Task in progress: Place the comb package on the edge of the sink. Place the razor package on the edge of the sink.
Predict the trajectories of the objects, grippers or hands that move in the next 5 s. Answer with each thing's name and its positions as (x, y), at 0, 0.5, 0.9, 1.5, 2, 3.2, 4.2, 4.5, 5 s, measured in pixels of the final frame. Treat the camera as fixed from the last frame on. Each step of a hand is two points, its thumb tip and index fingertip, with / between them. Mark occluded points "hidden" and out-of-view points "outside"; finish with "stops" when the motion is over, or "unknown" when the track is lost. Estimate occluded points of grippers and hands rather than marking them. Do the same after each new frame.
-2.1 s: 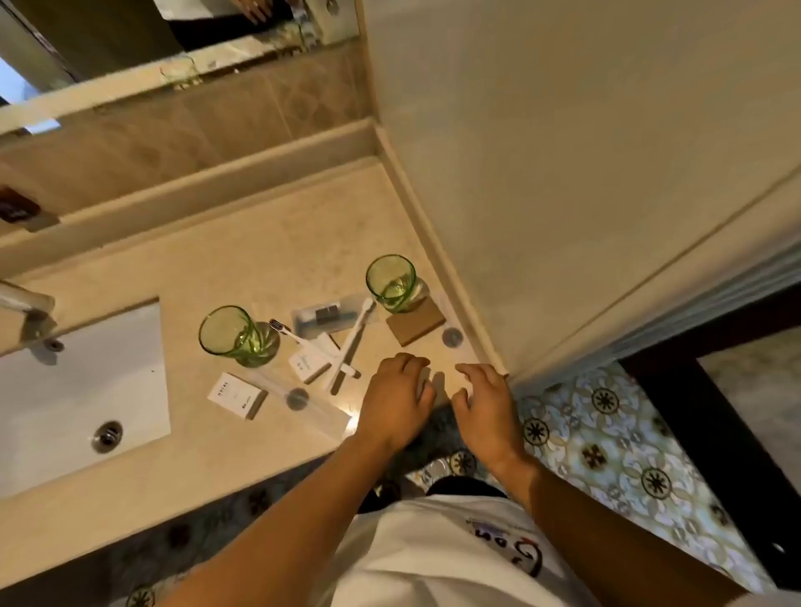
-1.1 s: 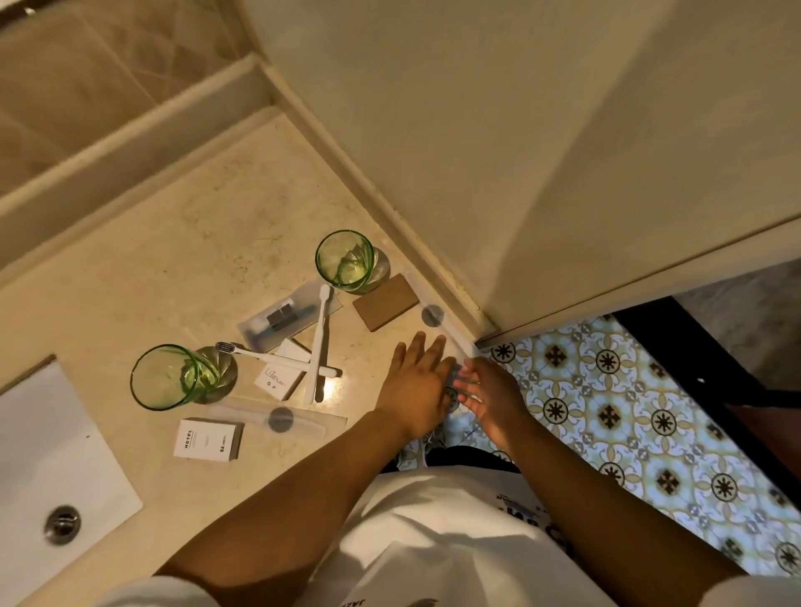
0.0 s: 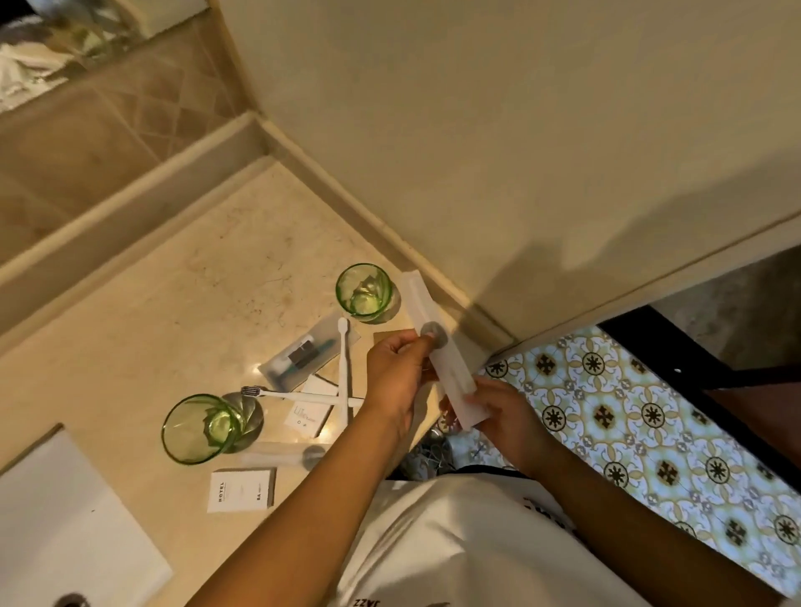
long translucent comb packet with grey dot: (442, 350) (293, 281) (256, 206) (283, 194) (285, 193) (299, 190) (301, 196) stops
left hand: (429, 337)/(428, 339) (304, 288)/(310, 293) (269, 223)/(267, 223) (284, 208)/(288, 221) (289, 210)/(290, 225) (289, 201)/(284, 183) (276, 231)/(264, 216) (257, 260)/(257, 257) (307, 408)/(313, 410)
right hand: (460, 396)/(444, 396) (338, 313)/(344, 331) (290, 228)/(300, 249) (309, 228)/(312, 237) (310, 230)/(319, 218) (290, 237)/(303, 212) (286, 240)/(292, 224) (281, 257)/(274, 251) (351, 382)/(347, 385)

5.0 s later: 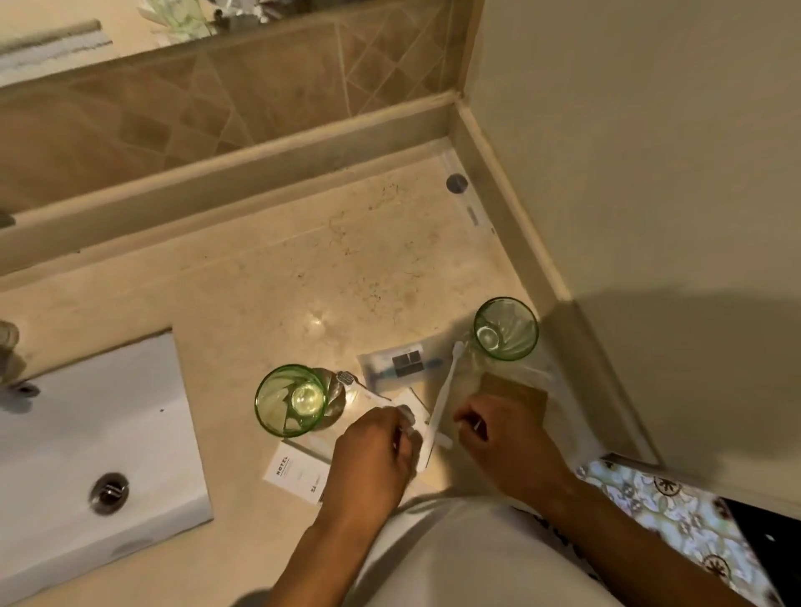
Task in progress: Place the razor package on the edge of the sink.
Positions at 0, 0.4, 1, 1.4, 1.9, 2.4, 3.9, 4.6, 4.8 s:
long translucent toiletry packet with grey dot: (318, 446) (318, 446) (362, 482) (369, 480) (371, 484) (390, 471) (428, 199) stops
left hand: (402, 432)/(406, 436) (335, 488)/(343, 501) (357, 499)/(369, 508) (363, 500)/(379, 495) (360, 500)/(371, 499) (387, 465)/(382, 462) (425, 211)/(436, 232) (424, 236)/(431, 240) (416, 222)/(419, 215)
right hand: (457, 426)/(451, 428) (403, 445)/(400, 441) (384, 479)/(393, 462) (398, 469)/(403, 463) (396, 476)/(401, 464) (410, 451)/(408, 424) (442, 201)/(439, 218) (446, 216)/(447, 207) (441, 216)/(444, 205)

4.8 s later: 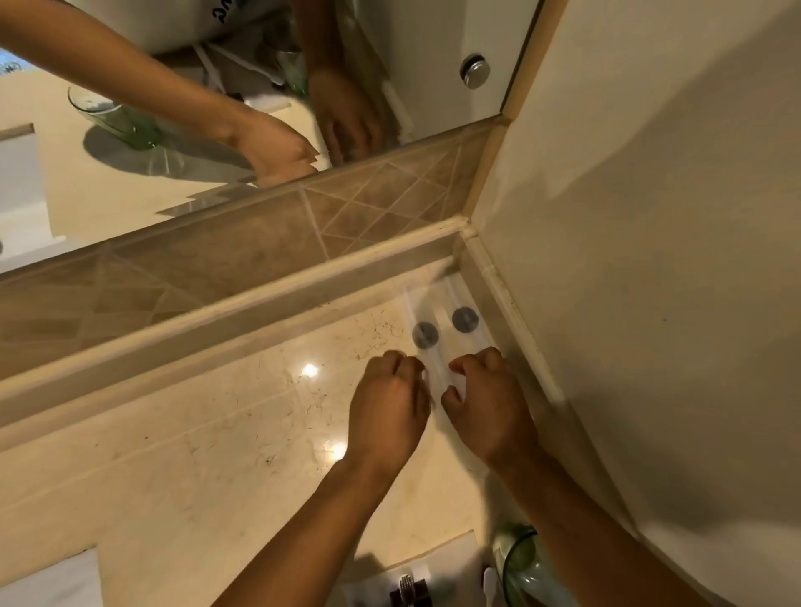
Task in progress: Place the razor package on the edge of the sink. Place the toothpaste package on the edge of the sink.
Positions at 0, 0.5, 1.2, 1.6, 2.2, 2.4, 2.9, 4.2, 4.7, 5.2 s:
small white box: outside outside outside outside outside outside outside outside (398, 593) (355, 410)
white toothbrush with black bristles: (408, 593) (408, 593) (408, 593) (408, 593) (408, 593) (408, 593) outside outside outside outside
left hand: (416, 382)/(420, 369) (425, 351)/(424, 315) (426, 350)/(423, 308) (401, 420)/(395, 381) outside/(399, 577) outside outside outside outside (352, 443)/(341, 431)
right hand: (448, 378)/(451, 357) (433, 410)/(433, 382) (417, 409)/(429, 372) (425, 449)/(422, 413) outside/(418, 597) outside outside outside outside/(420, 579) (371, 436)/(376, 401)

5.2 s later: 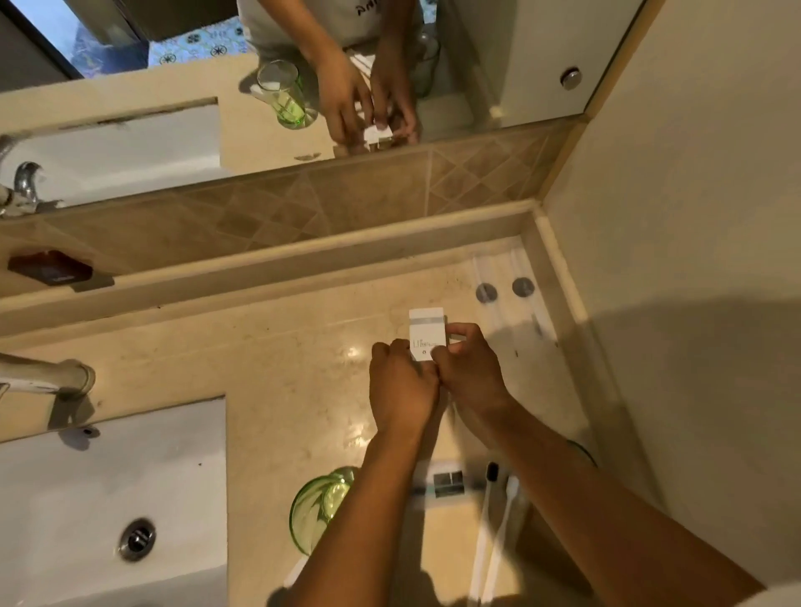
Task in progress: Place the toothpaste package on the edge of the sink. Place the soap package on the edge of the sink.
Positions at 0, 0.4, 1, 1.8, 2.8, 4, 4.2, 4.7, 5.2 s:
small white box: (427, 334) (440, 282) (442, 270) stops
small white box: (295, 573) (295, 573) (295, 573) (295, 573) (295, 573) outside (257, 579) (320, 469) (381, 339)
left hand: (426, 349)/(416, 343) (435, 304)/(443, 305) (437, 285)/(432, 288) (438, 301)/(429, 291) (348, 595)/(365, 582) outside (229, 606)/(252, 573) (299, 466)/(338, 458) (375, 352)/(363, 330)
right hand: (440, 349)/(445, 328) (448, 295)/(452, 280) (448, 282)/(454, 265) (451, 282)/(464, 265) (402, 557)/(395, 539) outside/(285, 603) outside/(255, 590) (355, 468)/(357, 451) (391, 350)/(402, 332)

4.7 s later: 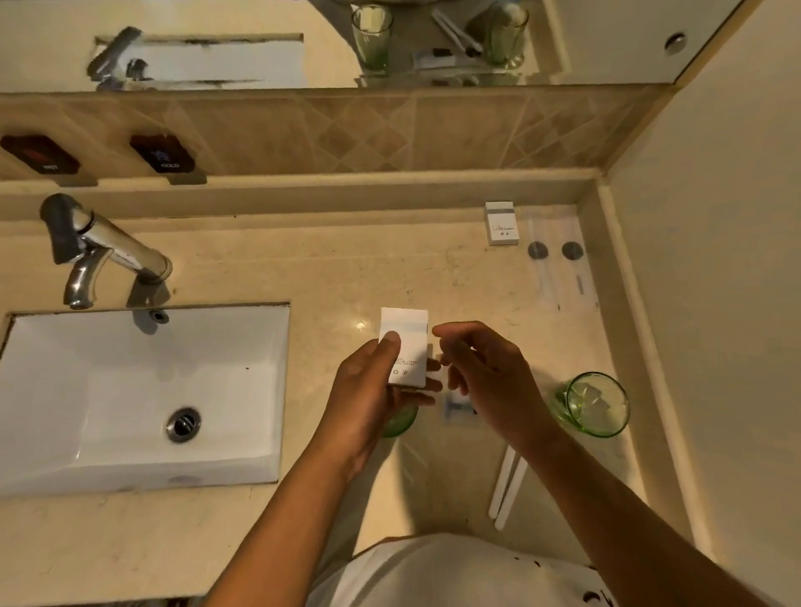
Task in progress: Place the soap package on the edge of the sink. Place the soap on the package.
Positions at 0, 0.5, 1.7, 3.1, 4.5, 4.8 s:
small white box: (404, 347) (450, 265) (464, 228) (480, 216) (482, 225) (482, 225)
left hand: (394, 335)/(423, 339) (444, 275)/(434, 256) (462, 250)/(464, 229) (481, 261)/(463, 218) (571, 489)/(564, 475) (563, 476)/(568, 451)
right hand: (443, 343)/(438, 338) (462, 272)/(472, 261) (508, 232)/(503, 216) (502, 242)/(507, 231) (595, 495)/(607, 488) (627, 495)/(623, 481)

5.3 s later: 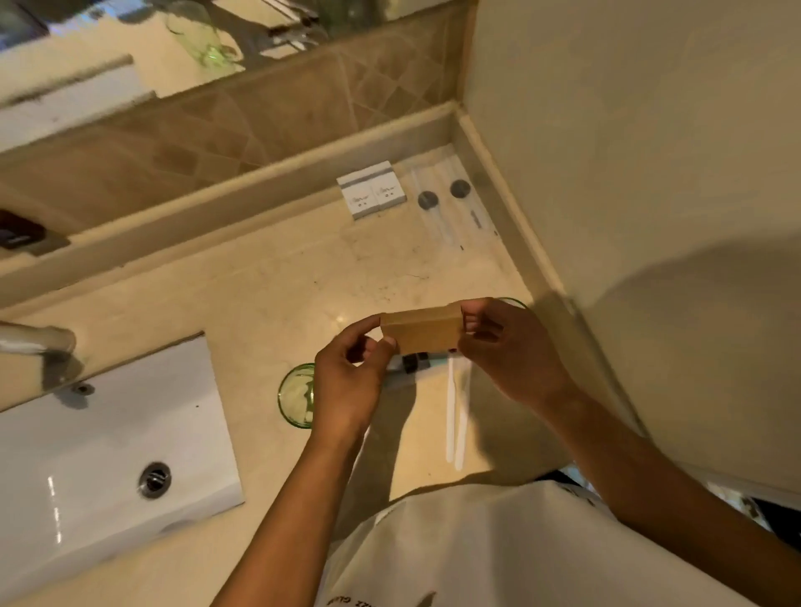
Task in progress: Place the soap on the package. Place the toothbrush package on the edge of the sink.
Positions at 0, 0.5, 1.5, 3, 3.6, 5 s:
brown cardboard soap box: (422, 329) (363, 246) (360, 168) (358, 165) (357, 163) (349, 183)
left hand: (380, 340)/(382, 315) (327, 272)/(330, 255) (344, 194)/(340, 180) (351, 193)/(342, 181) (355, 195)/(340, 180) (400, 373)/(390, 364)
right hand: (453, 331)/(450, 308) (405, 242)/(389, 233) (386, 184)/(383, 161) (384, 183)/(387, 164) (386, 184)/(387, 164) (403, 375)/(395, 350)

